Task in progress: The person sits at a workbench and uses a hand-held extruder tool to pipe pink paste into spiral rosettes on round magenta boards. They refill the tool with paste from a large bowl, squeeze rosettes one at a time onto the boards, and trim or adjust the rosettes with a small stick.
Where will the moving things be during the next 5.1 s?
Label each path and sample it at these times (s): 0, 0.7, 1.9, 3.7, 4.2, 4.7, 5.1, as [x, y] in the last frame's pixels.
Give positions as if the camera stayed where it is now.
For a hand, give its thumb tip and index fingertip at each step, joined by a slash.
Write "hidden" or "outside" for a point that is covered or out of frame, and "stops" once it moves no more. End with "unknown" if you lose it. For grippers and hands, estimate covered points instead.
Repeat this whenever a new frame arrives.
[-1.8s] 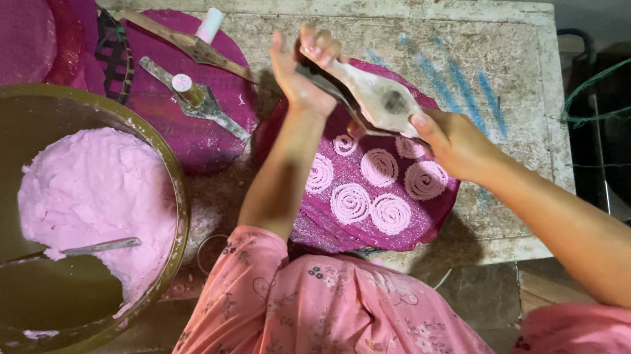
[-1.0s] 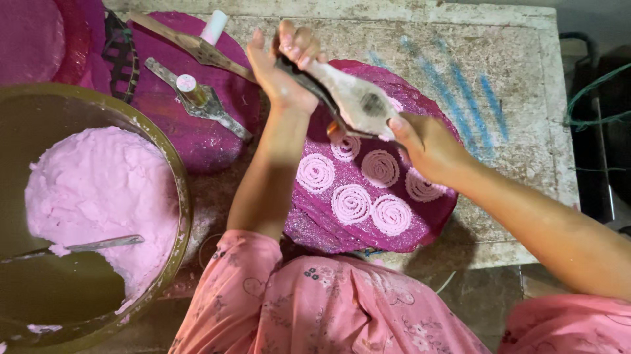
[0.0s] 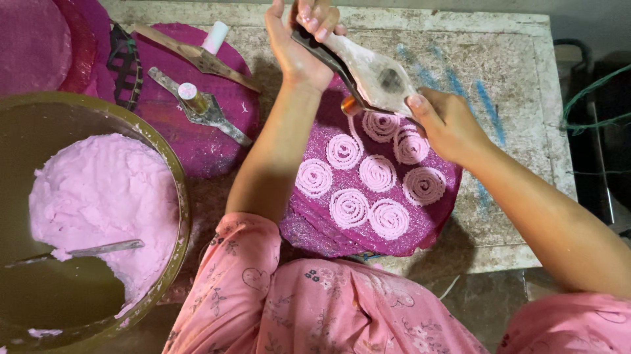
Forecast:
wooden hand press with orange nozzle: [373, 81] [344, 97] [452, 127] [498, 159] [522, 187] [423, 173] [189, 294]
left hand: outside/[301, 14] [297, 80]/[312, 67] [319, 126]/[315, 80] [255, 164]/[256, 141] [322, 153]/[318, 139] [316, 206]/[317, 166] [202, 263]/[210, 243]
right hand: [410, 97]/[410, 108] [381, 113]/[378, 126] [478, 172]/[436, 169] [514, 208]/[468, 193] [532, 234]/[487, 212] [429, 231]/[419, 219] [249, 340]/[238, 277]

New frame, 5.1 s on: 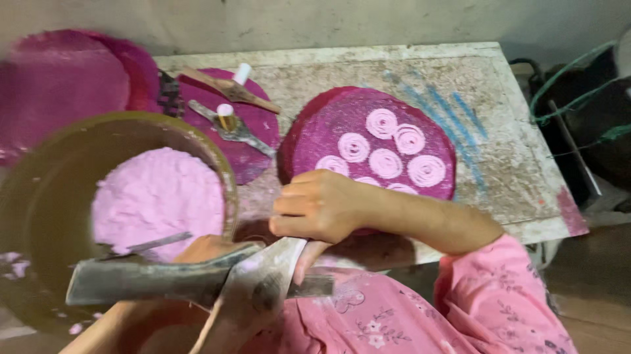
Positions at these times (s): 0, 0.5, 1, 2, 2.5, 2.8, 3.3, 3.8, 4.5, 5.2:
wooden hand press with orange nozzle: [232, 280] [142, 284] [160, 243] [123, 226] [77, 247] [68, 254] [68, 255] [70, 254] [160, 232] [124, 217]
thin metal spatula: [148, 245] [148, 245] hidden hidden [159, 237] [157, 239] hidden hidden [228, 202] [174, 209]
left hand: [234, 268]/[238, 252] [107, 275]/[114, 274] [175, 262]/[191, 257] [145, 232]/[76, 203] [119, 249]/[89, 226] [107, 255]/[96, 243] [103, 248]/[99, 235] [109, 241]/[67, 220] [189, 247]/[165, 212] [158, 226]/[109, 181]
right hand: [301, 283]/[286, 231] [215, 304]/[230, 292] [216, 190]/[185, 188] [159, 237]/[121, 240] [190, 231]/[171, 222] [177, 234]/[171, 224] [198, 241]/[197, 237] [246, 257]/[235, 254] [204, 232]/[197, 224] [213, 221]/[195, 203]

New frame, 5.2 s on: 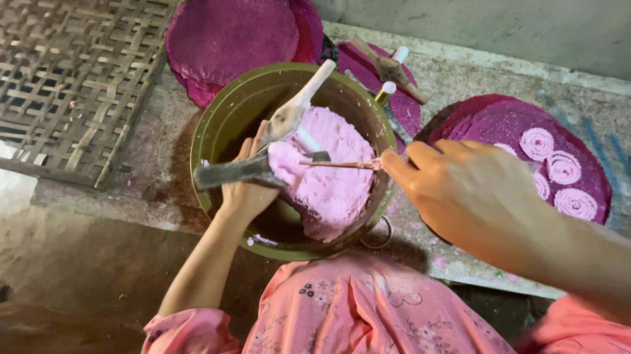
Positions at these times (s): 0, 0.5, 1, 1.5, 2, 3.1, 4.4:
wooden hand press with orange nozzle: [276, 157] [272, 154] [274, 149] [250, 125] [233, 109] [365, 191] [617, 215]
thin metal spatula: [350, 165] [340, 139] [337, 160] [323, 180] [326, 184] hidden [334, 200]
left hand: [297, 174]/[278, 122] [297, 156]/[263, 111] [291, 162]/[277, 128] [267, 146]/[220, 92] [250, 124]/[216, 92] [366, 217]/[365, 187] [422, 137]/[423, 134]
right hand: [396, 187]/[379, 165] [409, 171]/[399, 151] [379, 177]/[358, 157] [338, 186]/[328, 168] [338, 191]/[322, 171] [447, 195]/[465, 159] [610, 277]/[580, 228]

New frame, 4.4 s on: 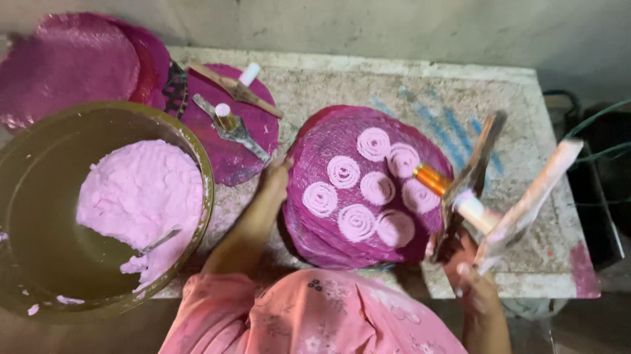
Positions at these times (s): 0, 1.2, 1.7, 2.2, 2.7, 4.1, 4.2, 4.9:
wooden hand press with orange nozzle: [471, 205] [365, 206] [344, 170] [346, 166] [343, 165] [416, 155] stops
left hand: [297, 150]/[302, 146] [292, 143]/[320, 125] [274, 121]/[284, 118] [268, 113]/[280, 112] [261, 111]/[276, 113] [229, 182]/[236, 178] [175, 180]/[176, 166] [230, 195]/[231, 185]
right hand: [463, 271]/[451, 220] [418, 216]/[392, 233] [384, 192]/[388, 224] [384, 187]/[389, 222] [381, 189]/[387, 219] [447, 185]/[418, 173] [445, 183]/[416, 171] [451, 181]/[421, 159]

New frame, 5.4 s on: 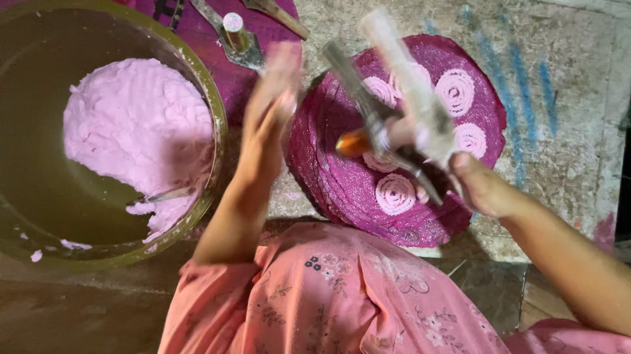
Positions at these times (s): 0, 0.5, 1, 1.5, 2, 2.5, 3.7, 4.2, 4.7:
wooden hand press with orange nozzle: [406, 128] [382, 110] [373, 106] [376, 98] [394, 96] [393, 122] [423, 109] [440, 122] [474, 113]
left hand: [273, 91]/[286, 54] [285, 26]/[310, 40] [269, 14]/[296, 36] [272, 9]/[302, 27] [298, 7]/[325, 19] [299, 39]/[323, 52] [343, 10]/[366, 26] [377, 132]/[381, 119] [385, 118]/[390, 119]
right hand: [462, 157]/[415, 172] [419, 136]/[413, 158] [411, 131]/[408, 154] [413, 126]/[415, 155] [429, 119]/[433, 153] [430, 141]/[433, 183] [458, 134]/[455, 169] [484, 150]/[457, 178] [518, 149]/[469, 154]

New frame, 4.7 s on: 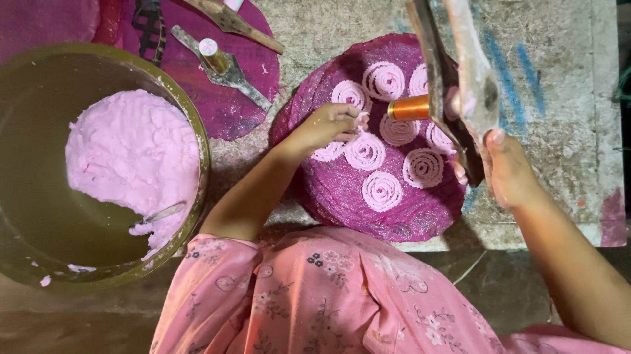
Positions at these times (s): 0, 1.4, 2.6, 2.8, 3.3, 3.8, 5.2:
wooden hand press with orange nozzle: [456, 102] [485, 131] [584, 142] [518, 172] [506, 175] [520, 185] [520, 185]
round magenta mesh mat with pink rosettes: [385, 136] [385, 136] [385, 136] [385, 136] [386, 134] [386, 133] [547, 51]
left hand: [368, 118]/[373, 119] [324, 110]/[327, 104] [125, 166]/[92, 143] [232, 143]/[235, 121] [321, 99]/[313, 74] [320, 97]/[312, 80] [411, 53]/[411, 28]
right hand: [498, 132]/[455, 143] [521, 173]/[466, 160] [543, 166]/[554, 169] [494, 184]/[535, 198] [488, 130]/[502, 116] [464, 110]/[474, 103] [554, 115]/[583, 89]

